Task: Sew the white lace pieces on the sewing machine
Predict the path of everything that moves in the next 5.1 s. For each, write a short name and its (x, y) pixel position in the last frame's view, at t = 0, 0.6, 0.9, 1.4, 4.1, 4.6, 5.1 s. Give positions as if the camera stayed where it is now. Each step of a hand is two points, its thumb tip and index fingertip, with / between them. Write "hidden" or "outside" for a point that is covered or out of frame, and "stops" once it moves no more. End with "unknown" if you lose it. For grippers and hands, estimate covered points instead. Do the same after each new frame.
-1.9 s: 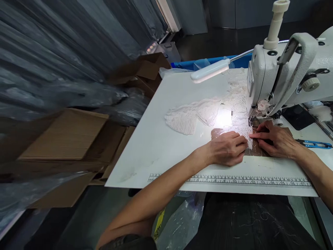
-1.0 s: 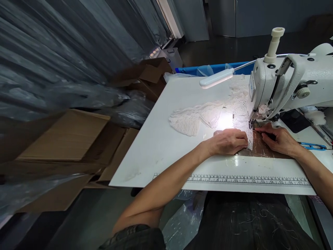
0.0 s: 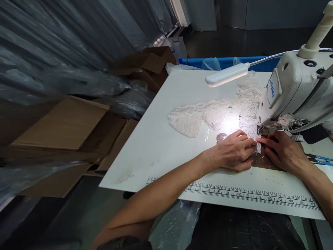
white lace piece: (249, 129) (247, 124) (247, 123) (247, 120) (250, 117) stops
left hand: (252, 158)/(251, 151) (253, 155)/(256, 144) (253, 153)/(256, 141) (256, 153)/(255, 136) (183, 110)/(184, 108) (181, 111)/(188, 111) (238, 163)/(233, 167)

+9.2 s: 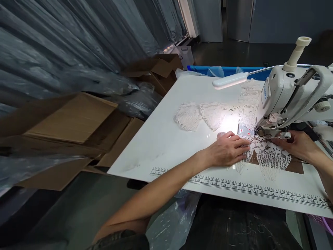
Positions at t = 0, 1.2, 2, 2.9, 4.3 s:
white lace piece: (264, 152) (240, 149) (239, 151) (238, 150) (242, 154)
left hand: (247, 156)/(250, 153) (236, 145)/(233, 130) (234, 145)/(233, 133) (232, 142)/(231, 129) (247, 148)/(249, 147)
right hand: (270, 142)/(281, 146) (257, 145)/(250, 136) (262, 148)/(250, 140) (259, 154)/(248, 152) (258, 154)/(248, 152)

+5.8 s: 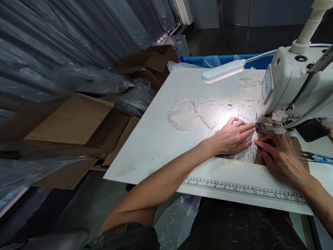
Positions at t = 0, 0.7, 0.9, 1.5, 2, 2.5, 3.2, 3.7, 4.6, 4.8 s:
white lace piece: (247, 144) (248, 144) (248, 145) (250, 140) (249, 135) (250, 136) (250, 135) stops
left hand: (251, 141)/(253, 133) (253, 140)/(251, 137) (253, 143)/(249, 142) (253, 140)/(251, 133) (253, 127)/(251, 120) (250, 139)/(251, 134) (255, 143)/(254, 141) (251, 142)/(252, 142) (250, 146)/(247, 149) (250, 146)/(246, 149)
right hand: (264, 148)/(254, 142) (264, 146)/(255, 142) (264, 147)/(254, 141) (262, 144)/(256, 137) (265, 146)/(257, 136) (279, 150)/(269, 140) (259, 145)/(258, 144) (261, 154)/(250, 151) (268, 137)/(262, 135) (266, 145)/(254, 140)

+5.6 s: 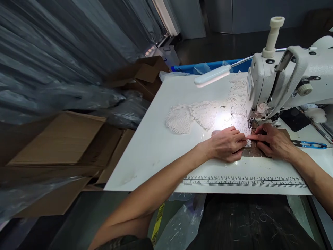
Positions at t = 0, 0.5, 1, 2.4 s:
white lace piece: (241, 128) (240, 124) (240, 122) (236, 114)
left hand: (242, 149)/(243, 145) (242, 150)/(243, 146) (242, 148)/(244, 138) (247, 144)/(243, 128)
right hand: (256, 141)/(246, 138) (256, 139)/(246, 136) (256, 136)/(247, 130) (258, 126)/(257, 130)

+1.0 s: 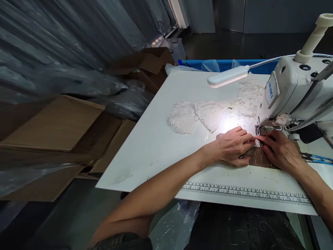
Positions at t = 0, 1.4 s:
white lace piece: (248, 128) (245, 119)
left hand: (249, 156)/(251, 145) (255, 152)/(251, 133)
right hand: (264, 144)/(254, 136) (269, 135)/(266, 137)

